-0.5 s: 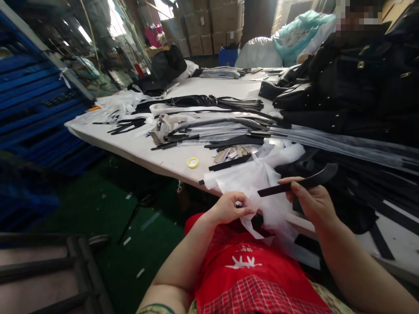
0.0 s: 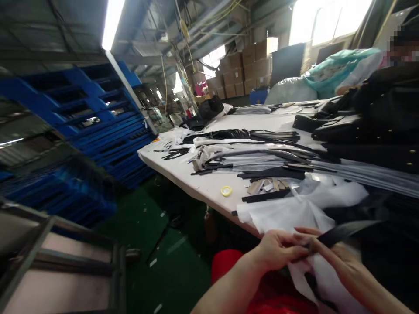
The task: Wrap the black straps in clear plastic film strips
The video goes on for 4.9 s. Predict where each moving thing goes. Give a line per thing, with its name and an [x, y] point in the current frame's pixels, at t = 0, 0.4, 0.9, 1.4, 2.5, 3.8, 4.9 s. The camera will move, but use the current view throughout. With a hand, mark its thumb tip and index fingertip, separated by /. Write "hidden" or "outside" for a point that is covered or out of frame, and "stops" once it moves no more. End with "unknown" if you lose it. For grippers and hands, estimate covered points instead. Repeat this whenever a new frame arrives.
black strap: [331, 236] [328, 232] [339, 222] [338, 226] [338, 233] outside hidden
clear plastic film strip: [299, 277] [295, 258] [304, 249] [308, 249] [321, 252] outside hidden
left hand: [307, 248]/[307, 254] [303, 236]/[305, 249] [304, 236]/[304, 250] [307, 232]/[303, 249] [319, 230]/[314, 249] [350, 167]/[363, 140] [230, 199]/[224, 192]
right hand: [309, 238]/[296, 232] [335, 213]/[321, 213] [321, 223]/[308, 220] [348, 206]/[329, 203] [372, 203]/[346, 206] outside unknown

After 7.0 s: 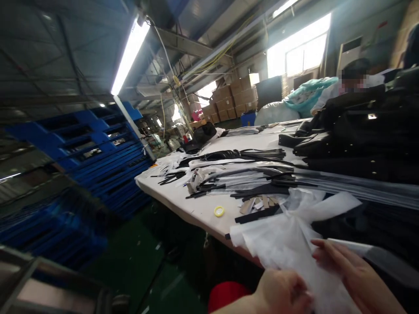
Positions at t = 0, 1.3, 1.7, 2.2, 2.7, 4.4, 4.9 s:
black strap: hidden hidden hidden hidden hidden outside [311, 247]
clear plastic film strip: [340, 253] [300, 298] [289, 297] [288, 297] [285, 289] outside outside
left hand: [316, 304]/[308, 289] [293, 262]/[289, 268] [288, 252]/[288, 258] [297, 258]/[296, 262] [296, 265]/[289, 272] outside [323, 300]/[309, 296]
right hand: [325, 246]/[313, 244] [288, 283]/[283, 278] [286, 292]/outside [290, 272]/[290, 285] [379, 243]/[376, 235] [364, 285]/[409, 313] [353, 270]/[363, 297]

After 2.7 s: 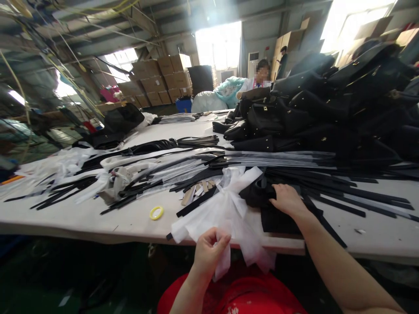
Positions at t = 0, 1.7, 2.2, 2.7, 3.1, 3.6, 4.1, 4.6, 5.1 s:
black strap: hidden [297, 252] [238, 215] [263, 207] [261, 205] [254, 208] [259, 211] [251, 220] [255, 210]
clear plastic film strip: [223, 262] [262, 256] [228, 290] [232, 270] [220, 267] [225, 255] [222, 269] [231, 265] [239, 254]
left hand: [229, 235]/[225, 244] [270, 263]/[264, 257] [247, 252]/[239, 255] [245, 262]/[236, 266] [231, 250]/[228, 252] [236, 249]/[235, 251] [237, 250]/[233, 259] [237, 245]/[238, 260] [239, 232]/[242, 248]
right hand: [271, 193]/[270, 188] [267, 232]/[286, 236] [261, 222]/[266, 236] [258, 190]/[253, 191] [264, 195]/[255, 201] [249, 210]/[243, 219] [264, 200]/[253, 206] [250, 199]/[243, 203] [247, 211]/[238, 216]

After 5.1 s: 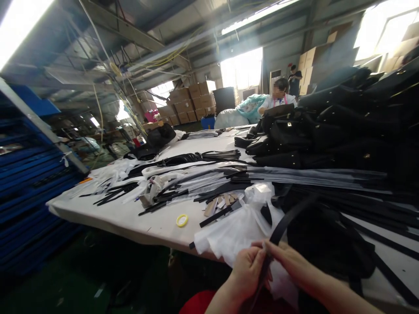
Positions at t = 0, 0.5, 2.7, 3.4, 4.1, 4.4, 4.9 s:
clear plastic film strip: hidden hidden hidden hidden [249, 273] [251, 285] [258, 273]
left hand: [263, 250]/[267, 269] [266, 244]/[268, 261] [186, 219]/[185, 217] [262, 191]/[264, 188] [243, 259]/[245, 267] [246, 260]/[238, 273] [246, 255]/[245, 266]
right hand: [271, 228]/[262, 233] [279, 212]/[269, 212] [319, 228]/[318, 225] [300, 238]/[298, 241] unknown

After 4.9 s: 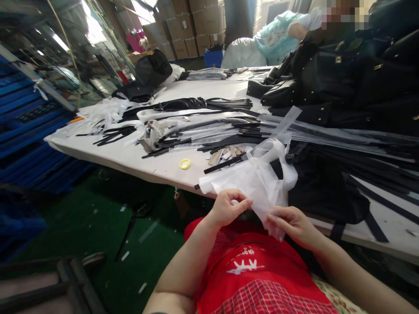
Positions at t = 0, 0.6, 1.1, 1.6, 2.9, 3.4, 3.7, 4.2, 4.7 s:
black strap: [223, 164] [223, 164] [223, 164] [223, 164] [223, 164] [232, 160] [233, 156] [256, 163] [264, 186]
clear plastic film strip: [263, 214] [266, 216] [269, 218] [215, 218] [208, 203] [226, 207] [226, 211] [247, 223] [253, 234]
left hand: [254, 200]/[250, 208] [258, 197]/[251, 201] [268, 199]/[262, 203] [191, 175]/[186, 178] [189, 175]/[185, 176] [225, 189]/[222, 196] [227, 192]/[226, 200] [257, 207]/[254, 210] [259, 219]/[256, 221]
right hand: [268, 219]/[267, 230] [270, 219]/[271, 231] [267, 221]/[270, 235] [249, 227]/[243, 220] [283, 156]/[285, 155] [253, 146]/[255, 144] [254, 144]/[253, 144] [272, 156]/[265, 150] [265, 182]/[257, 180]

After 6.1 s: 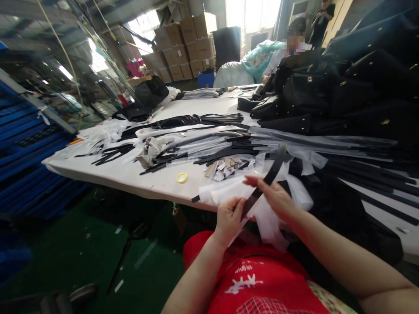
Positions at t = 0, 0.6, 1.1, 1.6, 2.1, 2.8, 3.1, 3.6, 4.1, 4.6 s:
black strap: [263, 184] [261, 182] [262, 172] [255, 180] [286, 181] [295, 134] [306, 138] hidden hidden hidden
clear plastic film strip: [240, 225] [244, 209] [245, 200] [248, 193] [274, 192] [294, 134] [306, 138] hidden hidden hidden
clear plastic film strip: hidden hidden hidden hidden hidden hidden [312, 153] [282, 144] [236, 218] [229, 222]
left hand: [244, 201]/[248, 206] [244, 196]/[248, 204] [241, 189]/[245, 195] [241, 185]/[245, 190] [259, 224]/[250, 212] [242, 153]/[239, 138] [255, 203]/[258, 193] [253, 203]/[250, 189] [233, 195]/[235, 199] [227, 201]/[228, 202]
right hand: [260, 180]/[247, 178] [266, 165]/[252, 169] [259, 172]/[249, 172] [249, 180]/[241, 182] [312, 147]/[301, 153] [376, 138]/[375, 141] [310, 152]/[316, 156] [273, 151]/[271, 156] [231, 244]/[229, 251] [230, 232]/[230, 243]

